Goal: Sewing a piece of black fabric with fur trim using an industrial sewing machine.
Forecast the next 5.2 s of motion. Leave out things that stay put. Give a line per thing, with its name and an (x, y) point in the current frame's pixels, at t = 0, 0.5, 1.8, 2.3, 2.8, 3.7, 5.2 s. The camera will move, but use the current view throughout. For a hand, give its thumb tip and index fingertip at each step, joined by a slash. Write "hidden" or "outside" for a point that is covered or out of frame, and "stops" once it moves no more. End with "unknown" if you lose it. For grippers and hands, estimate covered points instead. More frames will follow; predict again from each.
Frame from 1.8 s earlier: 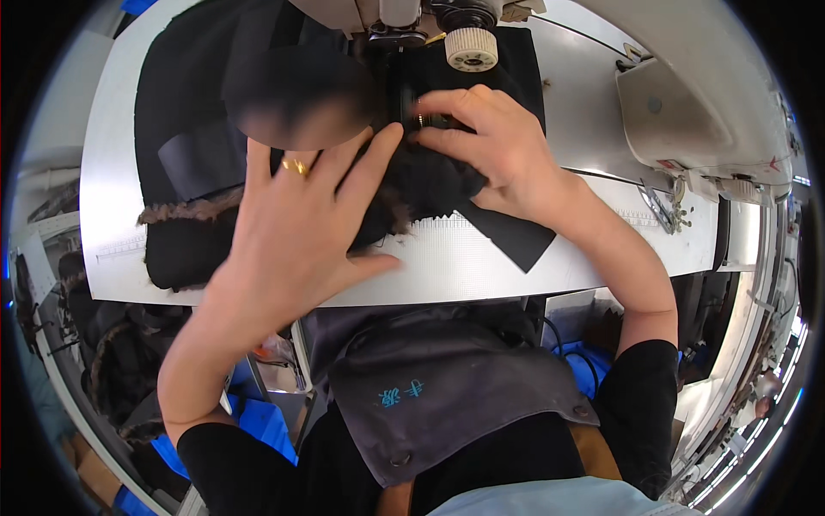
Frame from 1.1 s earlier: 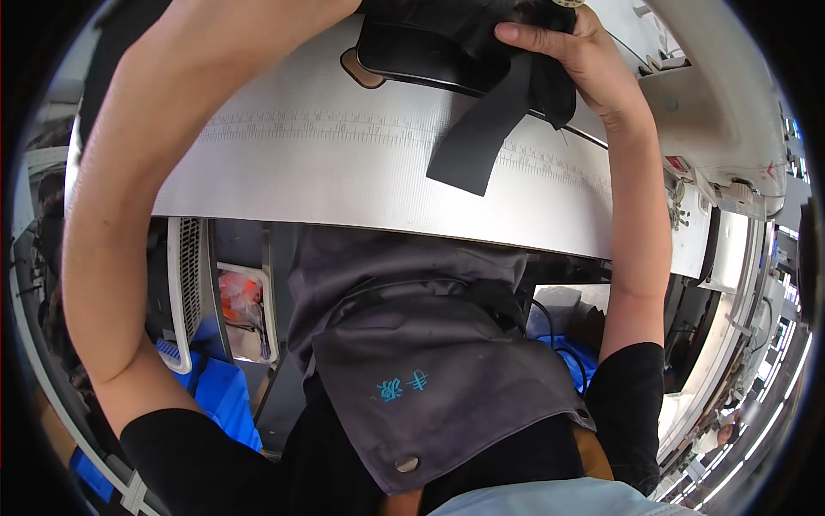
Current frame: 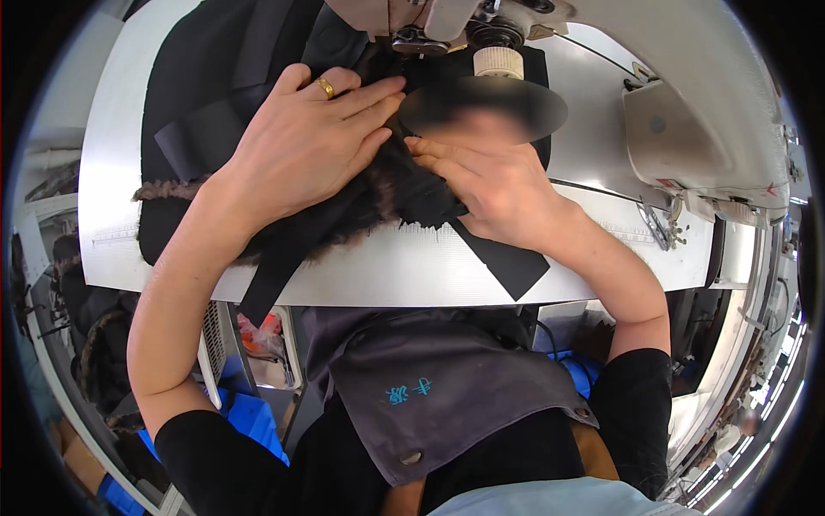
black fabric piece with fur trim: (367, 142) (371, 142) (374, 138) (374, 134) (374, 133) (370, 123) (386, 116)
left hand: (378, 130)/(386, 104) (374, 115)/(386, 87) (372, 105)/(392, 73) (358, 94)/(383, 71) (361, 89)/(387, 70) (363, 78)/(386, 61) (377, 117)/(380, 92)
right hand: (443, 181)/(421, 161) (459, 150)/(425, 109) (461, 149)/(438, 90) (461, 166)/(424, 102) (462, 165)/(426, 99) (458, 154)/(425, 89) (464, 162)/(430, 122)

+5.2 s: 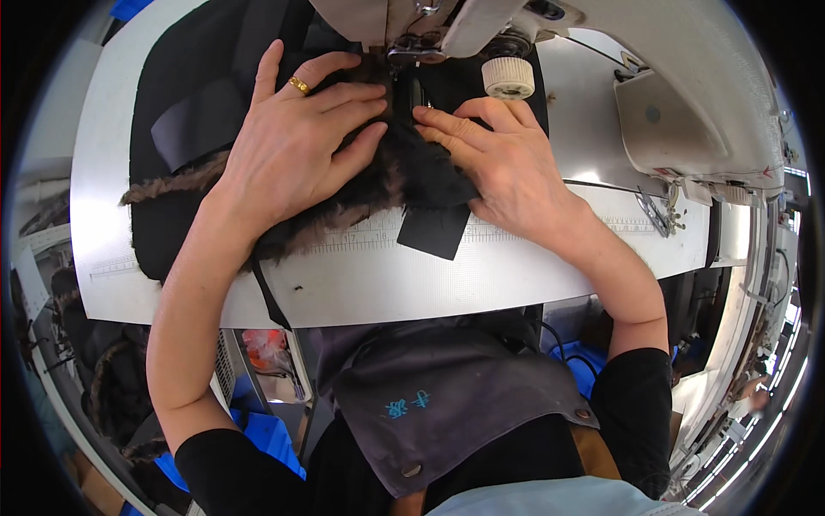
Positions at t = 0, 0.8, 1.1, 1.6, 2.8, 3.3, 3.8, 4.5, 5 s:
left hand: (371, 128)/(372, 102) (372, 111)/(368, 94) (372, 113)/(368, 96) (374, 110)/(370, 91) (368, 139)/(387, 105) (358, 125)/(371, 95) (380, 129)/(387, 92) (379, 112)/(374, 89) (377, 111)/(375, 87)
right hand: (463, 168)/(426, 130) (457, 147)/(427, 120) (460, 149)/(429, 121) (462, 159)/(422, 121) (458, 153)/(422, 120) (458, 149)/(432, 123) (459, 150)/(434, 124) (461, 143)/(439, 121) (456, 137)/(432, 112)

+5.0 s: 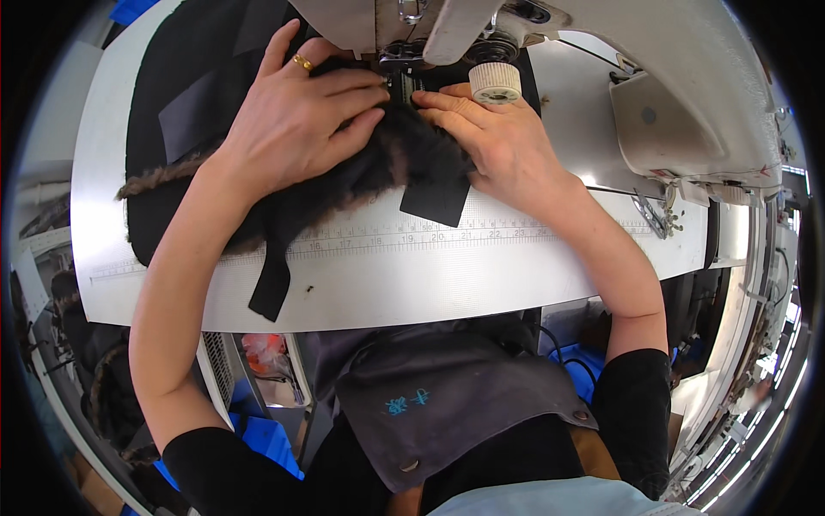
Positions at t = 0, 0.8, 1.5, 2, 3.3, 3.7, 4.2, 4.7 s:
black fabric piece with fur trim: (374, 129) (372, 139) (375, 133) (369, 125) (357, 110) (337, 109) (344, 94) (364, 96)
left hand: (372, 117)/(370, 93) (349, 178)/(374, 115) (350, 180)/(370, 114) (347, 160)/(370, 99) (344, 158)/(363, 66) (358, 201)/(366, 182) (351, 161)/(387, 113) (336, 115)/(318, 99)
right hand: (451, 142)/(427, 117) (442, 172)/(405, 120) (446, 150)/(419, 131) (441, 138)/(416, 116) (409, 162)/(409, 118) (450, 179)/(412, 142) (459, 153)/(439, 130) (502, 83)/(499, 50)

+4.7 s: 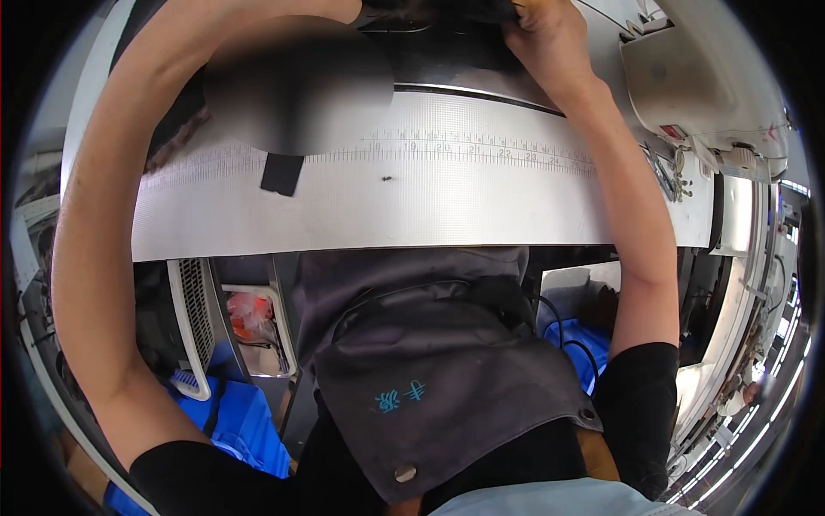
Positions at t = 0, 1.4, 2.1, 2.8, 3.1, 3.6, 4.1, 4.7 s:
black fabric piece with fur trim: (367, 13) (307, 28) (326, 2) stops
left hand: (339, 10)/(321, 4) (355, 100)/(364, 82) (365, 119)/(405, 26) (353, 123)/(372, 42) (360, 119)/(370, 45) (353, 119)/(378, 36) (356, 116)/(381, 28) (355, 107)/(378, 28)
right hand: (508, 21)/outside (476, 118)/(447, 43) (434, 95)/(427, 81) (408, 48)/(396, 12) (396, 56)/(405, 40) (401, 57)/(399, 17) (436, 102)/(412, 40) (434, 68)/(412, 45)

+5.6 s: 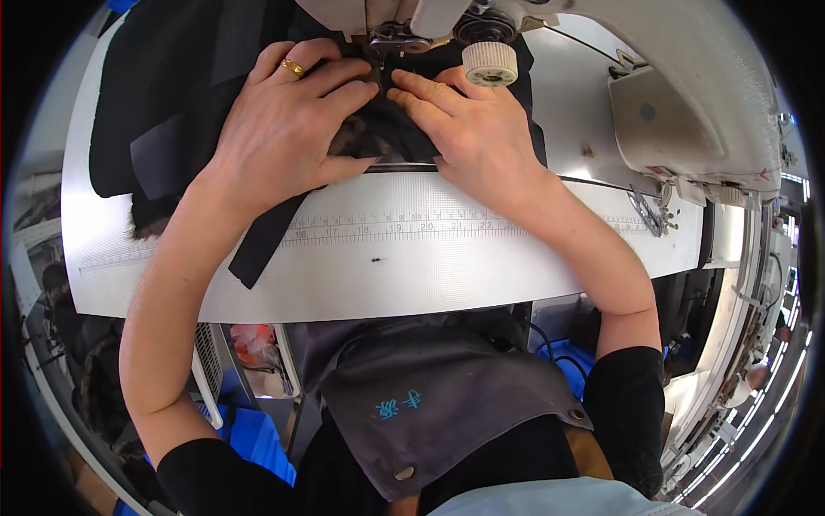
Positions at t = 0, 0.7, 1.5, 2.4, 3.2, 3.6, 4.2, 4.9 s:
left hand: (349, 149)/(365, 86) (324, 161)/(364, 89) (336, 147)/(359, 91) (323, 144)/(365, 80) (324, 137)/(362, 79) (323, 127)/(358, 71) (331, 142)/(378, 81) (331, 148)/(367, 94)
right hand: (419, 124)/(401, 99) (421, 127)/(397, 98) (415, 120)/(398, 93) (412, 123)/(395, 95) (408, 117)/(393, 91) (410, 109)/(396, 87) (421, 120)/(405, 95) (427, 125)/(409, 98)

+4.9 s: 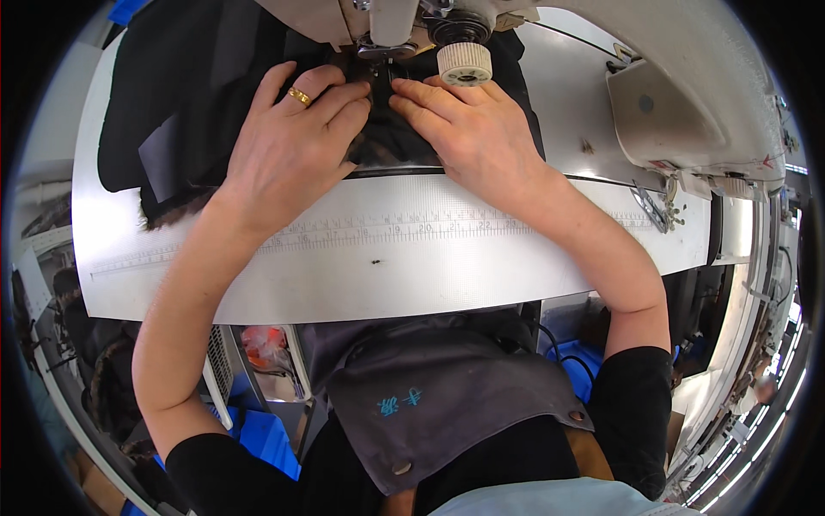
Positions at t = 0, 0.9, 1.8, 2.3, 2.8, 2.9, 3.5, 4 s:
black fabric piece with fur trim: (316, 64) (310, 61) (315, 93) (325, 81) (320, 88) (313, 75) stops
left hand: (332, 154)/(363, 100) (334, 136)/(358, 92) (334, 182)/(352, 145) (357, 145)/(336, 136) (326, 159)/(371, 107) (323, 149)/(366, 102) (308, 143)/(357, 95) (322, 139)/(351, 101)
right hand: (424, 128)/(405, 101) (424, 121)/(404, 89) (423, 169)/(401, 132) (421, 176)/(384, 148) (426, 167)/(399, 135) (427, 168)/(403, 135) (430, 150)/(415, 137) (433, 132)/(400, 99)

